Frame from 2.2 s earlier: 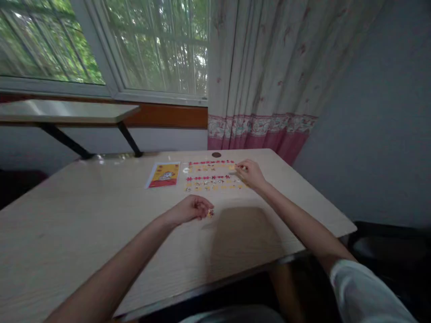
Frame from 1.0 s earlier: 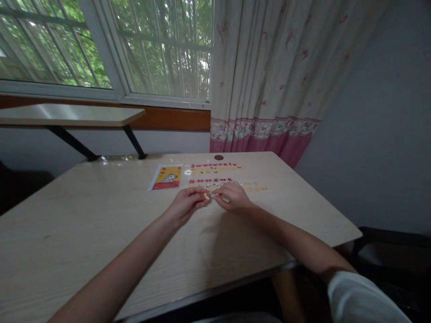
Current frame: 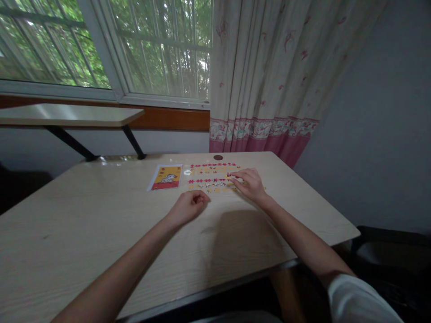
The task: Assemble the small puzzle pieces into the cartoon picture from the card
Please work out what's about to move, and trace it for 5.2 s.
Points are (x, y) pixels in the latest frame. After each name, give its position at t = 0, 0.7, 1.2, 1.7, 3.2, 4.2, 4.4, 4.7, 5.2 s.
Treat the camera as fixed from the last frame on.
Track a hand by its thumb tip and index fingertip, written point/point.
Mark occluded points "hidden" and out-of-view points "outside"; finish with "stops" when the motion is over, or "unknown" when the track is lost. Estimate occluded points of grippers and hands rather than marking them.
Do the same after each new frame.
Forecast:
yellow puzzle piece with red patch: (230, 178) (232, 171) (229, 171) (229, 171) (229, 171) (223, 187) (219, 198) (215, 200) (213, 201)
left hand: (205, 203)/(208, 204) (199, 199)/(202, 199) (166, 186)/(167, 182) (170, 185)/(167, 183) (154, 183)/(154, 177) (174, 181)/(175, 181) (208, 198)/(208, 199) (214, 204)/(213, 206) (212, 201)/(211, 204)
right hand: (232, 180)/(230, 177) (233, 173)/(233, 172) (237, 174)/(235, 173) (265, 176)/(264, 176) (243, 175)/(242, 175) (221, 188)/(222, 185) (219, 198)/(220, 194) (216, 201)/(217, 198) (217, 202)/(217, 202)

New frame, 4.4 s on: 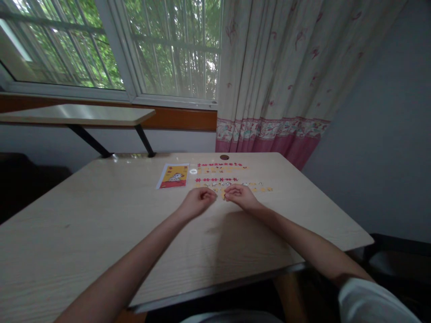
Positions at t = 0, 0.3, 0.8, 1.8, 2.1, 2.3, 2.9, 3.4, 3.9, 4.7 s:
yellow puzzle piece with red patch: (225, 196) (221, 199) (220, 199) (233, 189) (234, 201) stops
left hand: (214, 196)/(214, 197) (220, 202)/(219, 204) (218, 200)/(217, 202) (215, 199)/(215, 200) (215, 200)/(216, 202) (215, 201)/(216, 203) (216, 201)/(216, 204) (215, 200)/(216, 203) stops
right hand: (225, 196)/(226, 193) (222, 200)/(223, 197) (223, 201)/(223, 201) (235, 190)/(234, 185) (236, 203)/(235, 200) (236, 203)/(235, 199) (235, 201)/(234, 199) (235, 201)/(234, 200) (237, 198)/(235, 199) (250, 164)/(247, 164)

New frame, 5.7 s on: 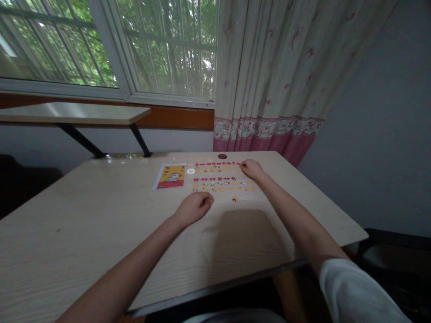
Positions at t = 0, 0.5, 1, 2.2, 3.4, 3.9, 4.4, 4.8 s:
left hand: (210, 201)/(211, 205) (211, 202)/(211, 205) (211, 201)/(211, 206) (210, 200)/(211, 205) (207, 199)/(207, 203) (186, 188)/(185, 189) stops
right hand: (242, 167)/(241, 167) (223, 169)/(218, 169) (206, 168)/(198, 168) (234, 163)/(228, 165) (263, 173)/(260, 171) (269, 180)/(269, 180) (268, 187)/(269, 187) (269, 192)/(268, 188)

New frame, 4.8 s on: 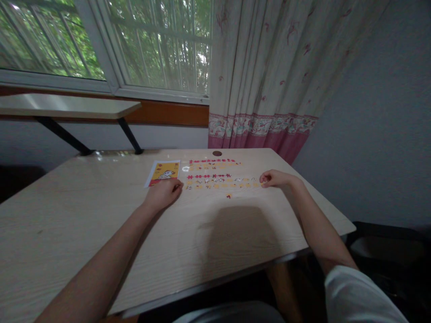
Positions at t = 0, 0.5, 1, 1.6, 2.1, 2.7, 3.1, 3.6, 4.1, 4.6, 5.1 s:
yellow puzzle piece with dark marks: (262, 184) (232, 182) (214, 197) (214, 197) (229, 169) stops
left hand: (181, 187)/(180, 189) (200, 194)/(202, 195) (214, 201)/(213, 202) (209, 197)/(210, 201) (184, 186)/(185, 187) (180, 184)/(179, 188) stops
right hand: (263, 188)/(262, 185) (233, 184)/(232, 182) (215, 196)/(217, 195) (218, 196)/(215, 197) (231, 169)/(231, 169) (238, 169)/(237, 169) (263, 171)/(263, 173) (264, 175)/(263, 177) (261, 177)/(260, 179) stops

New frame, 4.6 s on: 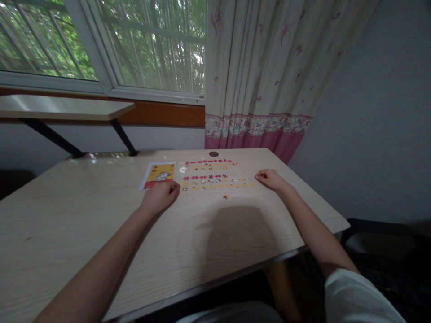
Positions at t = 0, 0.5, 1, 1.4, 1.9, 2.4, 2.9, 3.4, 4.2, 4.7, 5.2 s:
yellow puzzle piece with red tip: (210, 164) (210, 164) (210, 164) (210, 164) (211, 165) (214, 187) (211, 196) (212, 190) (197, 200) stops
left hand: (177, 188)/(177, 190) (177, 188)/(176, 190) (177, 188)/(176, 189) (177, 188)/(176, 191) (176, 188)/(175, 190) (199, 193)/(202, 193) (211, 194)/(210, 198) (210, 194)/(210, 189) (195, 200)/(197, 198) stops
right hand: (257, 178)/(256, 179) (256, 178)/(256, 179) (245, 174)/(243, 175) (213, 164)/(211, 163) (212, 167)/(211, 165) (216, 186)/(218, 185) (213, 196)/(215, 195) (216, 194)/(214, 189) (226, 199)/(224, 196) stops

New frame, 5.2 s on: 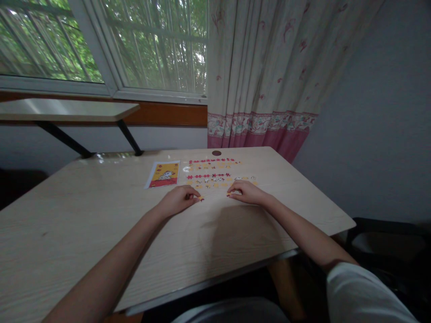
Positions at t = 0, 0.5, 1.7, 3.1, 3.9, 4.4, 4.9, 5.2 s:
plain yellow puzzle piece: (232, 162) (232, 162) (232, 162) (231, 162) (219, 187) (216, 190) (215, 196) (222, 185)
left hand: (199, 199)/(200, 199) (199, 199)/(200, 199) (198, 199)/(200, 198) (198, 199)/(199, 200) (212, 195)/(213, 196) (212, 194)/(211, 197) (210, 196)/(209, 202) (206, 190)/(206, 191)
right hand: (231, 197)/(228, 195) (230, 197)/(228, 195) (231, 198)/(229, 195) (232, 165)/(230, 163) (218, 188)/(220, 187) (216, 193)/(215, 190) (219, 197)/(218, 196) (226, 187)/(225, 186)

